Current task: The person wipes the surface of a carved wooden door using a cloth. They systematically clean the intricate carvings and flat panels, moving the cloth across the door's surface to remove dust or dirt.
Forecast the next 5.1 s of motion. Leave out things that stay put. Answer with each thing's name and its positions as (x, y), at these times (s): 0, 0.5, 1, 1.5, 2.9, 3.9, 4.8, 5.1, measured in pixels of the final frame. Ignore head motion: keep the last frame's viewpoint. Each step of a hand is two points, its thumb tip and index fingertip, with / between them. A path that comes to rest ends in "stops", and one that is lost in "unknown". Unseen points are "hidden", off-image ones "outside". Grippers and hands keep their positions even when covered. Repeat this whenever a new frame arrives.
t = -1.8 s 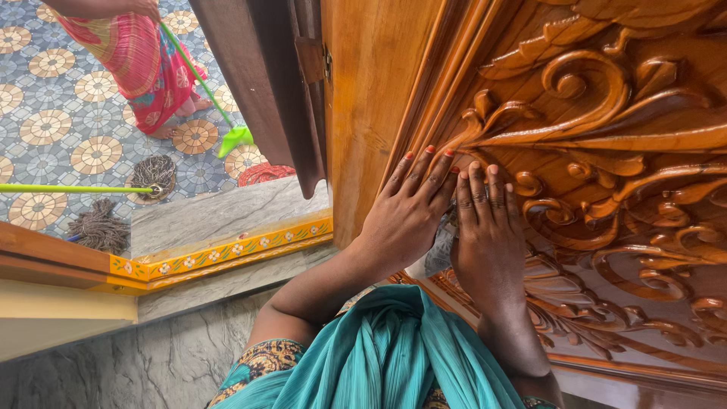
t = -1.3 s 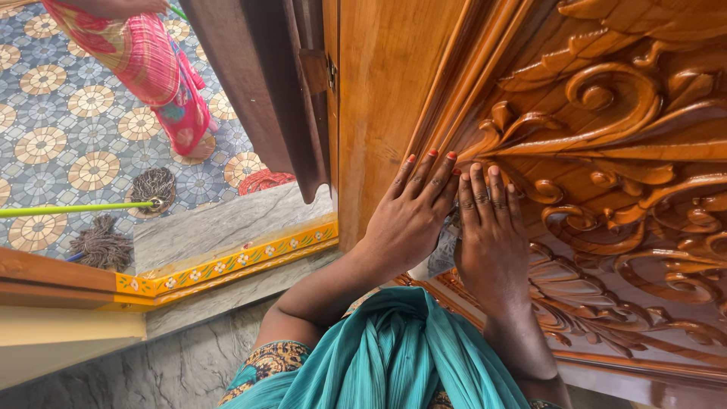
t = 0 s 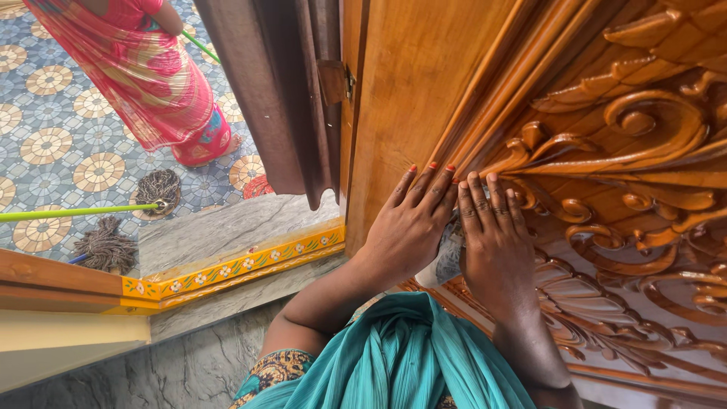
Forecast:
grey patterned cleaning cloth: (445, 254) (446, 252) (467, 225) (477, 266) outside outside outside outside
left hand: (440, 222)/(456, 182) (441, 218)/(454, 179) (438, 206)/(451, 165) (476, 179)/(495, 161) (491, 83)/(498, 56) (529, 137)/(536, 108) outside outside
right hand: (473, 229)/(466, 183) (475, 225)/(467, 181) (509, 237)/(512, 186) (535, 305)/(514, 259) outside (660, 68)/outside outside outside

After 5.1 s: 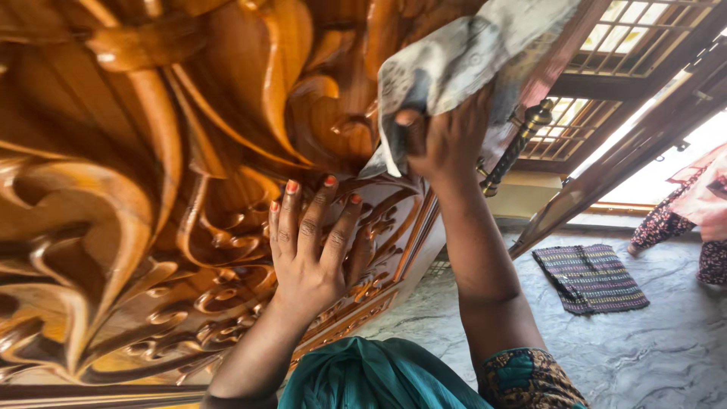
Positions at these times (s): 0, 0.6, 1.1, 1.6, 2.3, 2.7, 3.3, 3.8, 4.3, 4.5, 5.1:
grey patterned cleaning cloth: (460, 74) (437, 73) (421, 168) (442, 123) (451, 157) (432, 210) (460, 136) (493, 77) (437, 192) (442, 171) (413, 153)
left hand: (362, 229)/(354, 199) (360, 220)/(352, 192) (344, 218)/(333, 185) (352, 228)/(343, 195) (368, 233)/(349, 198) (374, 237)/(356, 203) (392, 237)/(381, 203) (388, 244)/(379, 210) (370, 246)/(360, 218) (364, 250)/(352, 224) (309, 320)/(299, 312)
right hand: (394, 123)/(449, 68) (399, 121)/(447, 40) (392, 187)/(392, 162) (402, 144)/(432, 98) (410, 161)/(419, 137) (398, 202)/(404, 184) (423, 141)/(431, 115) (438, 98)/(451, 63) (378, 192)/(383, 171) (382, 175)/(388, 151) (362, 174)/(368, 146)

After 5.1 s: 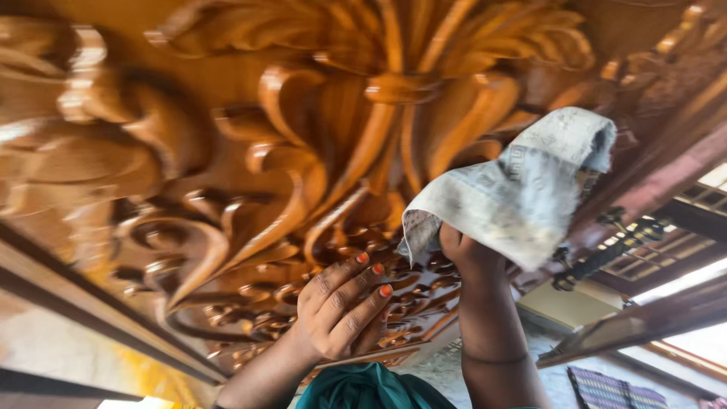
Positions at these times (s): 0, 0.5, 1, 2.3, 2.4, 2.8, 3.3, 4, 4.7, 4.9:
grey patterned cleaning cloth: (517, 187) (463, 194) (345, 178) (209, 170) (201, 174) (197, 188) (186, 155) (238, 130) (254, 262) (257, 282)
left hand: (382, 300)/(384, 285) (308, 291)/(303, 274) (218, 293)/(204, 278) (261, 317)/(228, 273) (255, 305)/(204, 223) (202, 210)/(126, 167) (182, 144)/(114, 81) (236, 159)/(195, 84) (252, 264)/(229, 238) (252, 288)/(234, 269)
right hand: (460, 192)/(475, 170) (395, 196)/(410, 178) (258, 194)/(285, 171) (172, 244)/(134, 198) (181, 247)/(165, 202) (249, 175)/(251, 133) (256, 152)/(280, 111) (254, 128)/(285, 64) (258, 256)/(275, 227) (255, 281)/(271, 257)

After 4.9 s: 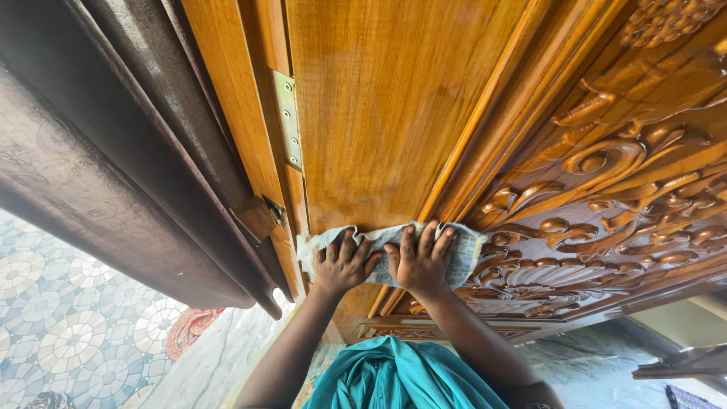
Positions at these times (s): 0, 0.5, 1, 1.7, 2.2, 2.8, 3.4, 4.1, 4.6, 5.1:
grey patterned cleaning cloth: (389, 248) (388, 234) (418, 181) (546, 186) (663, 187) outside outside (680, 275) (675, 252) (564, 252)
left hand: (378, 252)/(367, 233) (382, 234)/(378, 208) (407, 187)/(386, 141) (524, 203)/(516, 149) (637, 219)/(645, 162) outside outside (644, 302)/(676, 277) (626, 277)/(646, 239) (528, 270)/(525, 226)
right hand: (387, 247)/(411, 226) (390, 230)/(415, 202) (427, 181)/(468, 137) (533, 201)/(648, 146) (646, 213)/outside outside outside (695, 284)/outside (652, 277)/outside (525, 270)/(625, 231)

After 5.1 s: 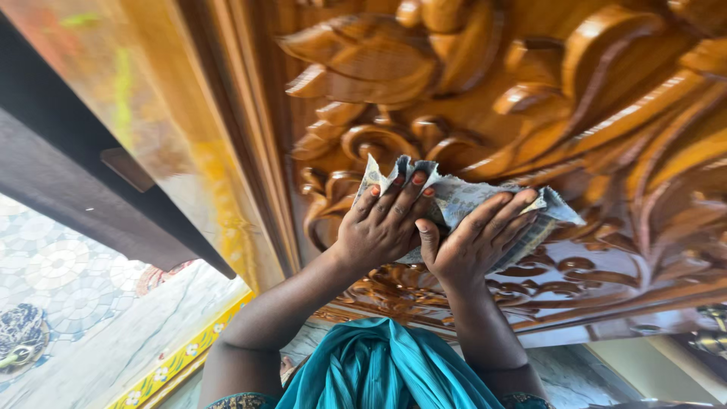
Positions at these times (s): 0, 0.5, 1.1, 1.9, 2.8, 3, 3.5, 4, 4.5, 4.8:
grey patterned cleaning cloth: (457, 210) (373, 184) (304, 186) (321, 232) (472, 241) (512, 249) (599, 266) (682, 283) (605, 289) (574, 285)
left hand: (426, 226)/(428, 182) (342, 196)/(336, 150) (296, 205)/(276, 156) (323, 244)/(309, 216) (458, 256)/(471, 226) (494, 262)/(514, 235) (576, 280)/(610, 255) (645, 303)/(684, 271) (591, 312)/(627, 290) (544, 305)/(569, 279)
right hand: (422, 223)/(506, 194) (333, 199)/(408, 166) (298, 211)/(333, 168) (319, 248)/(350, 224) (464, 260)/(545, 236) (499, 265)/(587, 241) (581, 283)/(681, 259) (687, 312)/outside (602, 299)/(677, 287) (566, 291)/(647, 285)

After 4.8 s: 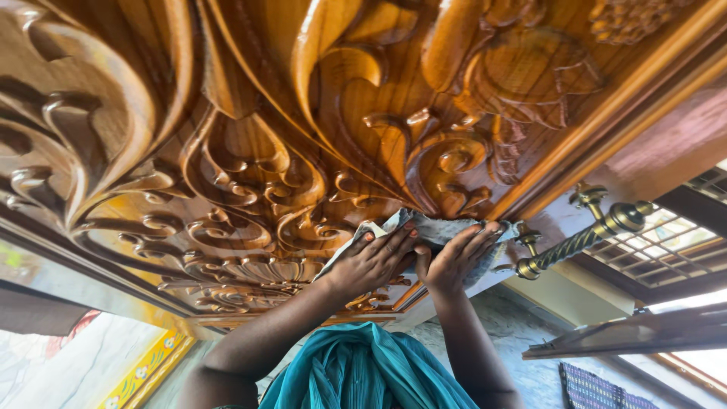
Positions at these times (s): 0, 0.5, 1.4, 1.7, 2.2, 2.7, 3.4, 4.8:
grey patterned cleaning cloth: (423, 239) (350, 227) (181, 220) (137, 214) (50, 219) (80, 241) (140, 252) (406, 248)
left hand: (403, 264)/(415, 234) (342, 245)/(322, 205) (182, 232)/(126, 190) (142, 223)/(98, 183) (73, 226)/(15, 188) (93, 251)/(40, 226) (159, 275)/(111, 236) (352, 269)/(388, 248)
right hand: (419, 246)/(478, 226) (338, 233)/(404, 200) (177, 227)/(213, 193) (123, 218)/(154, 181) (72, 225)/(46, 214) (108, 245)/(99, 224) (172, 256)/(176, 236) (402, 257)/(461, 234)

